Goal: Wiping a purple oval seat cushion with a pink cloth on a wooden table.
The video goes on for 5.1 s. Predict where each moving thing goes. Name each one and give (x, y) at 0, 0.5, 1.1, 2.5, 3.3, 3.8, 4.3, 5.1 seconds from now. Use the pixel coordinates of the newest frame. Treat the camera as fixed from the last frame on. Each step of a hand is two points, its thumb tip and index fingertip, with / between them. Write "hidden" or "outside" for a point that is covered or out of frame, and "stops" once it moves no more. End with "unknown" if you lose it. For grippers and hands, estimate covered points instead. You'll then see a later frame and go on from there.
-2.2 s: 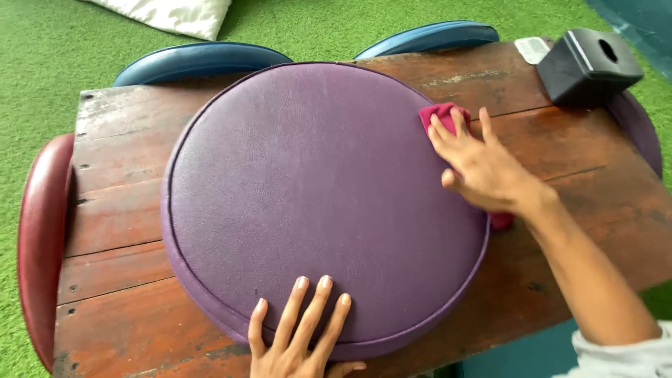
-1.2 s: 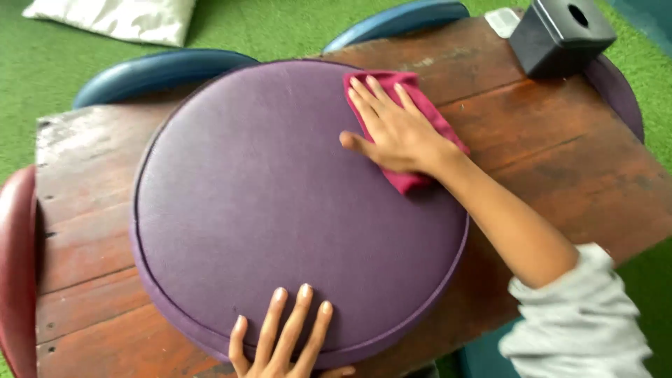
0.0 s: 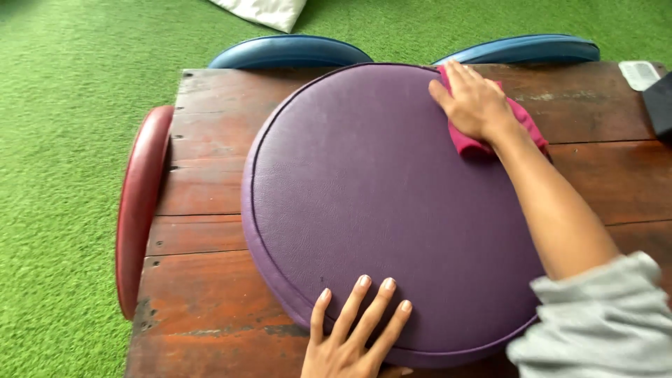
pink cloth: (488, 116) (516, 251) (474, 110) (464, 125) (457, 128) (486, 246) (455, 124) (479, 262)
left hand: (417, 364)/(407, 301) (405, 366)/(404, 306) (412, 373)/(402, 307) (410, 370)/(401, 310) (411, 373)/(403, 311) (399, 367)/(402, 315) (410, 376)/(406, 316) (379, 350)/(403, 315)
right hand: (431, 84)/(447, 62) (462, 258)/(466, 202) (437, 69)/(429, 57) (416, 117)/(415, 87) (417, 101)/(417, 86) (432, 240)/(421, 192) (407, 110)/(405, 75) (432, 253)/(423, 204)

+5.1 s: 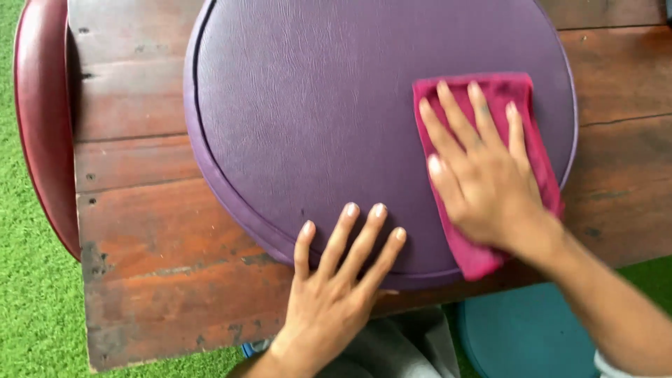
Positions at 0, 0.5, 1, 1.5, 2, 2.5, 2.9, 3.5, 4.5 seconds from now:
pink cloth: (485, 168) outside (470, 212) outside (463, 146) (440, 14) (446, 47) (423, 65) (435, 80)
left hand: (375, 268)/(401, 231) (368, 263)/(400, 230) (397, 282)/(400, 233) (400, 276)/(401, 232) (388, 293)/(395, 240) (403, 303)/(399, 244) (400, 302)/(397, 244) (401, 304)/(371, 275) (399, 300)/(373, 277)
right hand: (432, 163)/(422, 105) outside (420, 210)/(408, 149) outside (399, 127)/(392, 69) (377, 11)/outside (378, 46)/outside (365, 60)/(358, 9) (376, 70)/(368, 18)

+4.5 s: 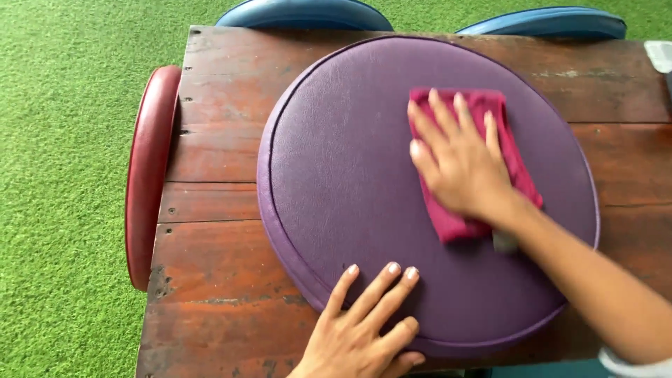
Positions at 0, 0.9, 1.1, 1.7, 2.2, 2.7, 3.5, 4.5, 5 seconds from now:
pink cloth: (470, 163) (465, 267) (438, 124) (454, 262) (416, 110) (430, 117) (423, 95) (391, 172) (392, 103)
left hand: (430, 352)/(405, 327) (356, 337)/(337, 273) (359, 337)/(338, 277) (354, 336)/(336, 275) (351, 325)/(339, 277) (341, 255)/(329, 261) (423, 78)/(404, 36) (423, 153)/(393, 95) (413, 86)/(381, 40)
right hand: (416, 145)/(411, 106) (415, 243)/(418, 187) (390, 101)/(400, 65) (402, 235)/(402, 185) (377, 92)/(381, 62) (561, 85)/(549, 72) (556, 149)/(557, 120) (566, 150)/(568, 123) (563, 153)/(565, 126)

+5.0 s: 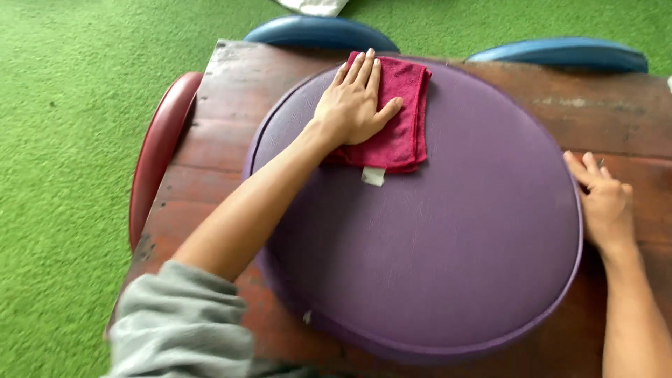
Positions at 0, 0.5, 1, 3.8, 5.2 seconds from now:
pink cloth: (380, 114) (326, 215) (362, 94) (305, 117) (310, 131)
left hand: (402, 100)/(378, 59) (356, 194)/(332, 136) (382, 78)/(366, 42) (327, 104)/(310, 60) (327, 109)/(295, 75)
right hand: (563, 181)/(568, 155) (566, 189)/(571, 156) (612, 155)/(577, 164) (576, 170)/(567, 168) (542, 199)/(550, 158)

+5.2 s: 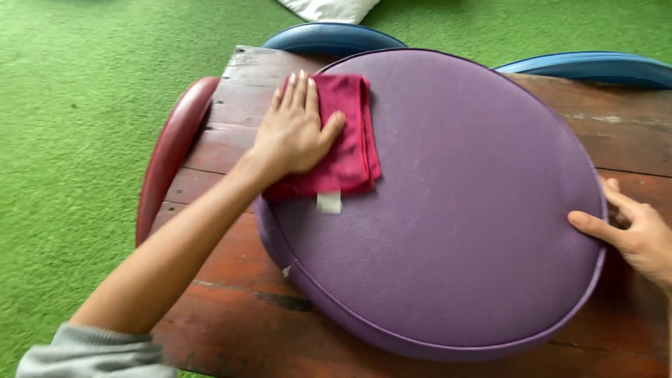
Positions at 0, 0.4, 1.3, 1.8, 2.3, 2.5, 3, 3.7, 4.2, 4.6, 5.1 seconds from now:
pink cloth: (326, 138) (318, 154) (331, 184) (343, 105) (303, 183) (320, 121) (315, 156) (364, 110) (291, 249) (336, 114) (314, 265)
left hand: (344, 115)/(312, 81) (344, 135)/(312, 92) (360, 160)/(328, 110) (362, 87)/(333, 56) (325, 157)/(295, 110) (344, 103)/(315, 70) (337, 138)/(309, 97) (389, 93)/(366, 60) (313, 223)/(283, 162) (358, 91)/(335, 75) (334, 249)/(310, 182)
right hand: (575, 220)/(582, 176) (577, 219)/(584, 176) (575, 220)/(588, 176) (577, 221)/(584, 180) (575, 221)/(584, 176) (575, 221)/(580, 176) (580, 227)/(588, 185) (589, 210)/(600, 177) (580, 206)/(594, 192) (581, 205)/(599, 183) (592, 206)/(602, 185)

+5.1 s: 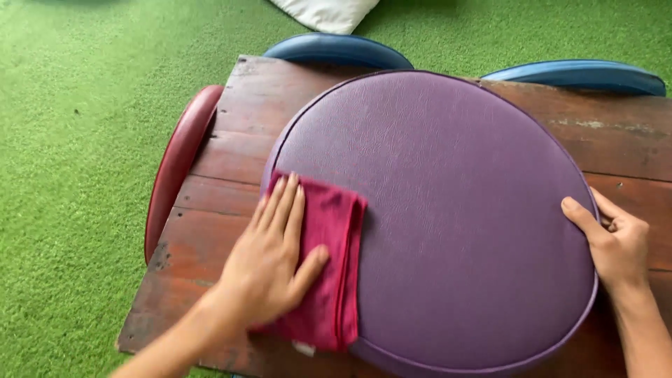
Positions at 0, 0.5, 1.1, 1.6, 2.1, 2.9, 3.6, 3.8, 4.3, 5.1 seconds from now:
pink cloth: (310, 260) (345, 116) (328, 230) (364, 119) (348, 196) (360, 212) (406, 112) (402, 142) (414, 208) (451, 299)
left hand: (328, 245)/(305, 184) (366, 102)/(342, 71) (354, 214)/(324, 157) (382, 109)/(366, 74) (375, 188)/(359, 140) (382, 202)/(369, 151) (427, 96)/(409, 63) (425, 131)/(402, 94) (444, 198)/(427, 144) (492, 288)/(456, 216)
right hand: (563, 204)/(574, 184) (579, 200)/(584, 188) (594, 200)/(593, 192) (599, 200)/(602, 184) (602, 199)/(589, 183) (598, 203)/(593, 190) (595, 203)/(595, 189) (595, 204)/(596, 188) (594, 205)/(594, 190) (600, 207)/(593, 193)

